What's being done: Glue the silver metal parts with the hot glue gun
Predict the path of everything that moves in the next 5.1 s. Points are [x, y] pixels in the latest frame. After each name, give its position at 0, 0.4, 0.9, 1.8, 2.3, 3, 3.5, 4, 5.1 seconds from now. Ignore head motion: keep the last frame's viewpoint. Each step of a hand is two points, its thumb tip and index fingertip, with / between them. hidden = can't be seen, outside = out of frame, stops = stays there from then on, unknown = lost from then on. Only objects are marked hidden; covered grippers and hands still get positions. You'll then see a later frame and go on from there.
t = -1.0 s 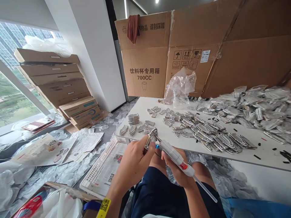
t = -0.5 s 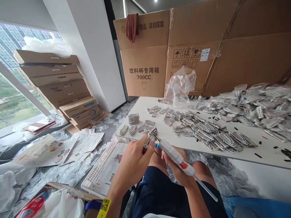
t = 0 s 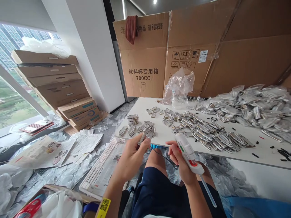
white hot glue gun: [188, 153] [190, 150] [192, 146] [186, 145] [187, 145] [187, 145] [187, 145] [187, 145] [172, 153]
silver pointed metal part: [145, 135] [163, 144] [167, 146] [163, 147] [166, 145] [166, 144] [166, 144] [163, 145] [148, 130]
left hand: [150, 137]/[142, 150] [172, 147]/[169, 162] [153, 135]/[159, 141] [159, 140]/[165, 135] [165, 150]/[170, 154] [165, 150]/[170, 154] [169, 152]/[169, 157] [167, 149]/[162, 141] [151, 131]/[146, 127]
right hand: [173, 145]/[165, 144] [171, 143]/[166, 149] [172, 141]/[172, 151] [169, 141]/[169, 149] [170, 141]/[170, 149] [170, 141]/[171, 149] [170, 141]/[171, 149] [169, 141]/[167, 145] [159, 149]/[159, 158]

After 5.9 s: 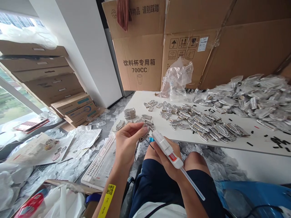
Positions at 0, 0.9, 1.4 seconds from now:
right hand: [155, 144]/[155, 152] [156, 144]/[160, 157] [158, 144]/[159, 154]

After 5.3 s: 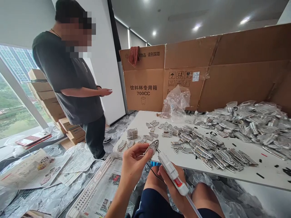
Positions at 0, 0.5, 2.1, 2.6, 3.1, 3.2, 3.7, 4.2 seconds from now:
white hot glue gun: [172, 172] [171, 173] [195, 169] [189, 169] [183, 170] [181, 171] [174, 174] [172, 174]
right hand: [162, 165]/[162, 178] [162, 167]/[165, 180] [180, 157]/[178, 161] unknown

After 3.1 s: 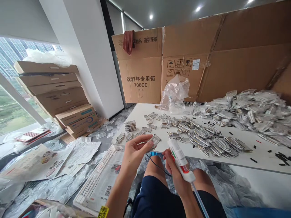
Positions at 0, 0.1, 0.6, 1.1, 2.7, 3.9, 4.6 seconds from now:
white hot glue gun: [180, 159] [177, 160] [171, 163] [169, 163] [188, 154] [211, 156] [208, 155]
silver pointed metal part: [152, 142] [152, 141] [151, 139] [151, 140] [164, 152] hidden [164, 141]
left hand: [155, 141]/[153, 137] [152, 139]/[150, 137] [152, 140]/[150, 138] [153, 142]/[150, 139] [163, 145]/[162, 145] [172, 138]/[173, 131] [164, 125]/[165, 128]
right hand: [167, 153]/[163, 156] [163, 154]/[161, 160] [160, 156]/[160, 166] [160, 157]/[163, 168] [171, 148]/[169, 152] [192, 146]/[194, 153] [190, 145]/[191, 151]

